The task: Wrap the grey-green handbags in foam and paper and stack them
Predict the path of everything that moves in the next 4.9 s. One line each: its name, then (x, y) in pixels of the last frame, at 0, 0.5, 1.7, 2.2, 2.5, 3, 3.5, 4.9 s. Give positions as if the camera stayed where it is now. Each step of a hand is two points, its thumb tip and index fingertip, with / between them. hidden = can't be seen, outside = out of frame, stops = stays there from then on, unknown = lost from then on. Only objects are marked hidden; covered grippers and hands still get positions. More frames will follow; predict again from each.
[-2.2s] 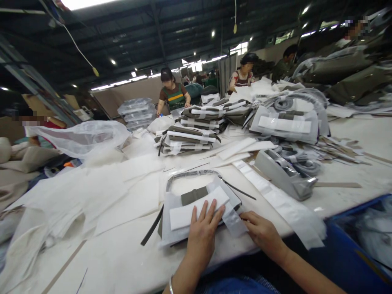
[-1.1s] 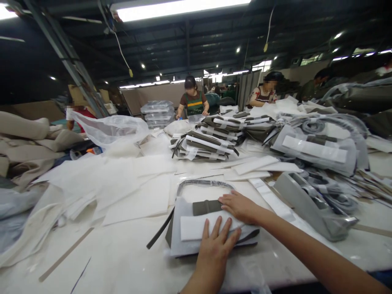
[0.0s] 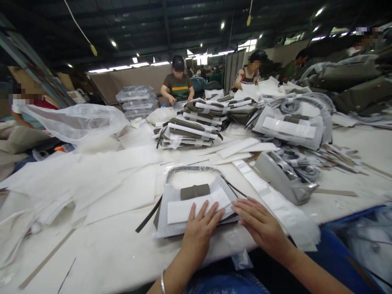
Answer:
thin white paper strip: (240, 253) (240, 253) (239, 256) (244, 260) (230, 226) (225, 209) (225, 207) (223, 204)
left hand: (205, 223)/(224, 211) (211, 230)/(224, 208) (221, 227)/(225, 213) (222, 228)/(227, 216) (220, 228)/(226, 217) (217, 223)/(221, 218) (217, 223)/(220, 217) (214, 224)/(224, 213)
right hand: (242, 223)/(232, 212) (236, 218)/(225, 213) (255, 262)/(236, 259) (257, 263)/(238, 263) (244, 226)/(231, 226) (220, 199)/(220, 202) (219, 198)/(221, 199) unknown

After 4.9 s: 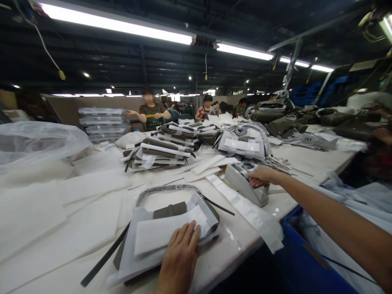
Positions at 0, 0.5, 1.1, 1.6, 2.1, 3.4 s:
piece of clear tape: hidden hidden (279, 207) (267, 213) (207, 224) (197, 221)
left hand: (190, 245)/(200, 228) (191, 245)/(200, 227) (189, 245)/(199, 227) (191, 244)/(200, 228) (197, 243)/(200, 229) (196, 239)/(200, 229)

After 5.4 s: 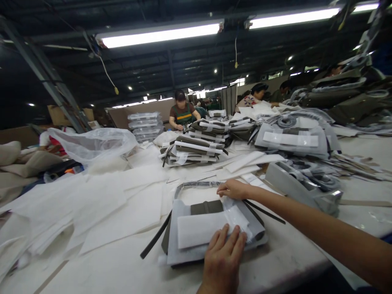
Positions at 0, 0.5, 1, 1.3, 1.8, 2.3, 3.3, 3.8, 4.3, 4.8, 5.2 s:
grey-green handbag wrapped in foam: (211, 225) (211, 226) (212, 226) (213, 225) (212, 223) (212, 221) (204, 208) (203, 207) (198, 193) (211, 196) (219, 227)
thin white paper strip: (236, 219) (240, 224) (238, 220) (241, 220) (239, 221) (235, 214) (223, 194) (224, 192) (213, 176) (233, 178) (244, 212)
thin white paper strip: (307, 226) (307, 226) (307, 226) (307, 226) (307, 226) (307, 226) (303, 223) (271, 259) (192, 246) (200, 262) (197, 242)
left hand: (241, 248)/(246, 234) (240, 249)/(246, 234) (242, 252)/(245, 241) (238, 254)/(245, 234) (190, 249)/(201, 232) (195, 259)/(202, 233) (185, 241)/(190, 222) (182, 240)/(187, 221) (183, 225)/(178, 207) (196, 223)/(200, 204) (220, 264)/(228, 248)
right hand: (218, 197)/(217, 198) (224, 208)/(217, 202) (251, 244)/(238, 233) (258, 251)/(244, 237) (260, 263)/(243, 251) (236, 279)/(239, 272) (297, 214)/(292, 215) (265, 250)/(261, 226) (196, 236)/(196, 215) (207, 257)/(201, 238) (228, 232)/(219, 228)

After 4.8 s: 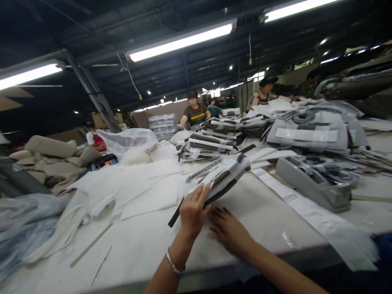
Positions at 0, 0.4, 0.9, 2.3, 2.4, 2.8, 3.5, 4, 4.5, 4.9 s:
grey-green handbag wrapped in foam: (217, 181) (223, 204) (224, 210) (229, 207) (230, 208) (229, 209) (226, 210) (225, 212) (227, 211) (225, 209)
thin white paper strip: (238, 167) (245, 194) hidden (247, 199) (248, 199) (249, 201) hidden hidden hidden hidden
thin white paper strip: (207, 229) (206, 217) (204, 207) (204, 211) (207, 218) (214, 225) (225, 238) (225, 240) (222, 238) (222, 236)
left hand: (205, 202)/(208, 186) (223, 230)/(230, 220) (229, 233)/(235, 228) (224, 234)/(228, 226) (225, 238)/(227, 231) (222, 244)/(221, 229) (219, 241)/(225, 227) (219, 242)/(225, 227) (221, 241)/(227, 227) (220, 238)/(226, 225)
right hand: (214, 229)/(209, 216) (231, 208)/(223, 205) (197, 196)/(202, 195) (215, 222)/(209, 223) (224, 232)/(216, 235) (234, 245)/(224, 246) (212, 200)/(218, 205) (202, 202)/(204, 208) (207, 199)/(216, 206) (209, 207)/(206, 209)

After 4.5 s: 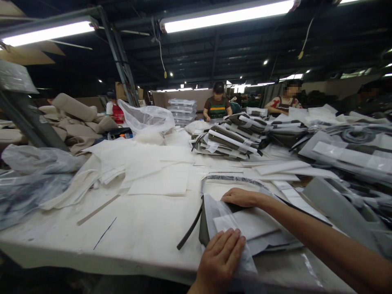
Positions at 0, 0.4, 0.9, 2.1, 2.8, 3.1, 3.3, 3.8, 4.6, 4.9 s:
thin white paper strip: (242, 253) (242, 251) (246, 267) (247, 292) (244, 278) (245, 285) (245, 293) outside (249, 278) (251, 288)
left hand: (237, 254)/(245, 240) (235, 249)/(244, 237) (238, 254)/(244, 236) (235, 253)/(242, 236) (232, 253)/(243, 243) (227, 251)/(243, 243) (229, 253)/(242, 244) (230, 254)/(242, 244) (234, 254)/(239, 244) (235, 258)/(239, 247)
right hand: (221, 199)/(229, 209) (224, 209)/(218, 210) outside/(257, 286) (260, 267)/(249, 256) (262, 269)/(248, 260) outside/(246, 284) outside/(238, 285) outside/(246, 290) (259, 272)/(244, 263) (263, 288)/(247, 279)

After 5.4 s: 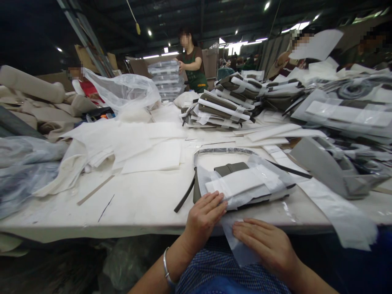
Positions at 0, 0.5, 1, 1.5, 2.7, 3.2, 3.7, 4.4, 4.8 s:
grey-green handbag wrapped in foam: (240, 180) (238, 180) (236, 178) (239, 179) (236, 179) (236, 181) (233, 181) (225, 181) (224, 183)
thin white paper strip: (238, 238) (231, 204) (226, 194) (226, 193) (223, 194) (225, 194) (223, 194) stops
piece of clear tape: hidden hidden hidden hidden outside (391, 211) (312, 212) (219, 191) (220, 191)
left hand: (224, 211)/(228, 205) (220, 210)/(225, 206) (219, 207)/(223, 201) (219, 207)/(225, 195) (217, 208)/(227, 194) (219, 208)/(226, 193) (218, 207)/(222, 193) (217, 203)/(218, 191) (215, 202)/(218, 193)
right hand: (250, 241)/(236, 236) (242, 197)/(228, 199) (222, 188)/(225, 188) (223, 179)/(225, 179) outside outside/(391, 203) (323, 218)/(310, 214) (224, 191)/(228, 193) (220, 189)/(220, 187)

